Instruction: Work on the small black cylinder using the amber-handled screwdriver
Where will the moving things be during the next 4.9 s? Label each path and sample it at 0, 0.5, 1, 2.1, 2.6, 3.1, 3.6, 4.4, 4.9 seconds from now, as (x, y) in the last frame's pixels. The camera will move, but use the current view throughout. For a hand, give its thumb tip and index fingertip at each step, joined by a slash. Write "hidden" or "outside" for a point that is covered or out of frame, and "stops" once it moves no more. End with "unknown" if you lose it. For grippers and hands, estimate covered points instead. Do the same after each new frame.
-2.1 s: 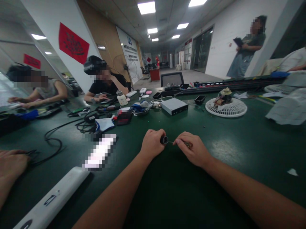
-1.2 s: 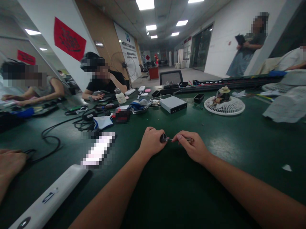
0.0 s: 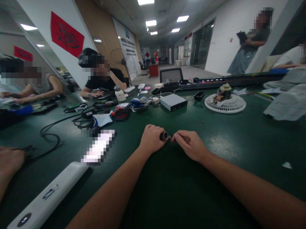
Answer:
small black cylinder: (163, 135) (163, 137) (162, 137) (163, 137) (161, 135) (162, 132) (164, 134) (167, 137) (168, 139)
amber-handled screwdriver: (181, 139) (182, 139) (180, 137) (181, 140) (184, 130) (179, 133) (184, 130) stops
small round silver-rimmed cap: (165, 135) (165, 137) (164, 137) (165, 138) (171, 139) (172, 139) (172, 138) (171, 137) (172, 140)
left hand: (169, 138)/(164, 138) (167, 137)/(163, 138) (164, 137)/(163, 138) (164, 136)/(162, 138) (163, 135)/(160, 134) (161, 137)/(163, 131) (163, 136)/(166, 130) (168, 140)/(168, 135) (170, 141)/(173, 136)
right hand: (175, 135)/(173, 143) (175, 136)/(173, 144) (175, 135)/(172, 141) (175, 137)/(172, 144) (178, 131)/(176, 132) (176, 143)/(174, 140) (176, 135)/(179, 133) (175, 138)/(181, 135) (174, 138)/(179, 134)

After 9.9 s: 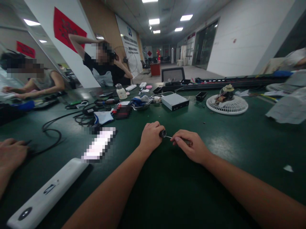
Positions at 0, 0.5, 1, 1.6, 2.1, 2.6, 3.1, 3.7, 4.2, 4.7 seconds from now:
amber-handled screwdriver: (180, 140) (180, 139) (180, 139) (180, 137) (181, 136) (181, 137) (181, 139) (181, 136) (183, 134) (179, 134)
small round silver-rimmed cap: (164, 134) (164, 133) (164, 133) (164, 134) (165, 133) (165, 133) (165, 134) (168, 142) (173, 147) (174, 142)
left hand: (160, 132)/(164, 133) (161, 132)/(164, 133) (160, 132)/(164, 133) (161, 132)/(164, 132) (161, 132)/(164, 133) (161, 132)/(164, 133) (160, 133)/(164, 133) (161, 133)/(165, 133) (160, 133)/(163, 130) (160, 133)/(163, 127)
right hand: (176, 139)/(172, 142) (176, 138)/(172, 142) (176, 137)/(172, 141) (177, 135)/(173, 139) (177, 135)/(173, 139) (177, 136)/(173, 140) (177, 136)/(173, 141) (177, 134)/(173, 138) (178, 132)/(175, 138) (176, 145)/(176, 141)

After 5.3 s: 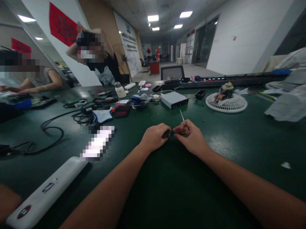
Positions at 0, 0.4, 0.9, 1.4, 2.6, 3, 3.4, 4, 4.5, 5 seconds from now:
amber-handled screwdriver: (185, 125) (186, 124) (185, 125) (183, 129) (182, 131) (182, 132) (182, 130) (182, 131) (182, 132) (185, 132)
small round silver-rimmed cap: (172, 133) (172, 136) (169, 132) (167, 130) (167, 130) (166, 131) (166, 131) (166, 131) (166, 131) (178, 137)
left hand: (166, 137)/(170, 132) (170, 138)/(173, 134) (165, 135)/(169, 130) (163, 133)/(166, 129) stops
right hand: (176, 135)/(181, 130) (174, 136)/(181, 129) (180, 126)/(176, 123) (180, 127)/(175, 129) (179, 128)/(174, 131) (178, 128)/(173, 132) (179, 127)/(174, 130) (179, 129)/(173, 130) (177, 130)/(171, 131) (179, 127)/(176, 132)

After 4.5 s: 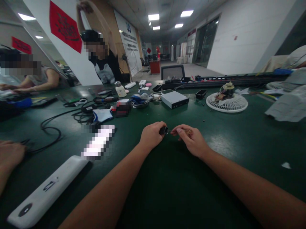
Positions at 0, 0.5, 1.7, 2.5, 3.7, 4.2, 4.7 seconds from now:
small black cylinder: (163, 130) (164, 131) (168, 136) (168, 136) (168, 137) (167, 133) (164, 130)
amber-handled screwdriver: (182, 132) (185, 132) (185, 125) (187, 126) (187, 127) (187, 127) (183, 129)
small round silver-rimmed cap: (167, 130) (178, 137) (172, 135) (173, 135) (172, 137) (170, 132) (168, 130)
left hand: (163, 132)/(166, 129) (162, 132)/(167, 128) (169, 137)/(173, 133) (170, 137)/(175, 132) (170, 139)/(174, 134) (167, 135)/(171, 130) (164, 133)/(167, 129)
right hand: (177, 129)/(171, 131) (179, 126)/(176, 131) (176, 136)/(179, 132) (175, 135)/(181, 131) (174, 137)/(180, 132) (180, 125)/(178, 127) (182, 125)/(175, 130)

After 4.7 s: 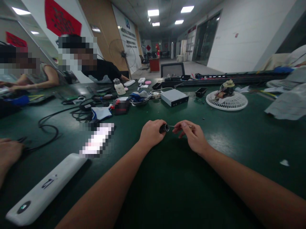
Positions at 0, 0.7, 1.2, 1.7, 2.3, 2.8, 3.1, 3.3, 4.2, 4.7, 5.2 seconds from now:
amber-handled screwdriver: (183, 127) (183, 130) (184, 131) (183, 129) (183, 131) (182, 132) (182, 128) (182, 130) (183, 131) (181, 130) (180, 133)
right hand: (181, 123)/(175, 128) (182, 124)/(176, 131) (181, 124)/(175, 131) (181, 125)/(174, 130) (179, 126)/(173, 131) (178, 127)/(172, 132) (179, 126)/(172, 128) (181, 124)/(175, 131) (180, 127)/(174, 133) (183, 125)/(175, 133) (177, 133)/(169, 134)

